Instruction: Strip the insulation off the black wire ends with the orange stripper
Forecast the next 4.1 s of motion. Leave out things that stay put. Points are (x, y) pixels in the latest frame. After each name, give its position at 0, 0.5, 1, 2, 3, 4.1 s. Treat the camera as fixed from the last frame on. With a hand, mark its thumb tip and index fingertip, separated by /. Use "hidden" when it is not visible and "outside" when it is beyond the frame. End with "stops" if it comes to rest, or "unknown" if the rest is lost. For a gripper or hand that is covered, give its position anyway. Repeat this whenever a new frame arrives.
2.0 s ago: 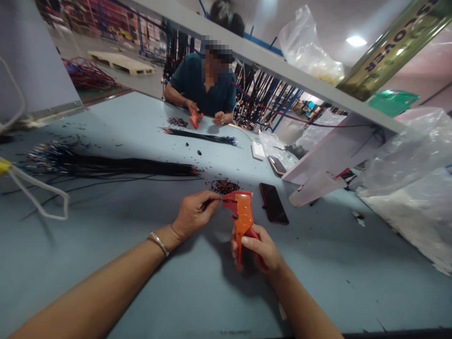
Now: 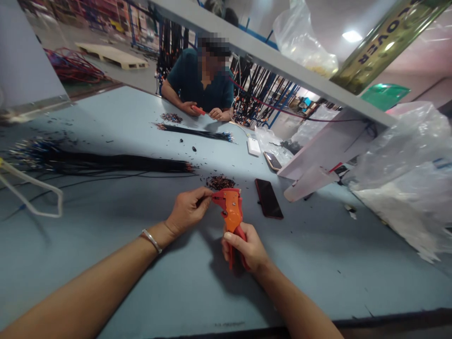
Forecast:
right hand: (224, 234)/(227, 242) (223, 235)/(225, 241) (228, 238)/(224, 236) stops

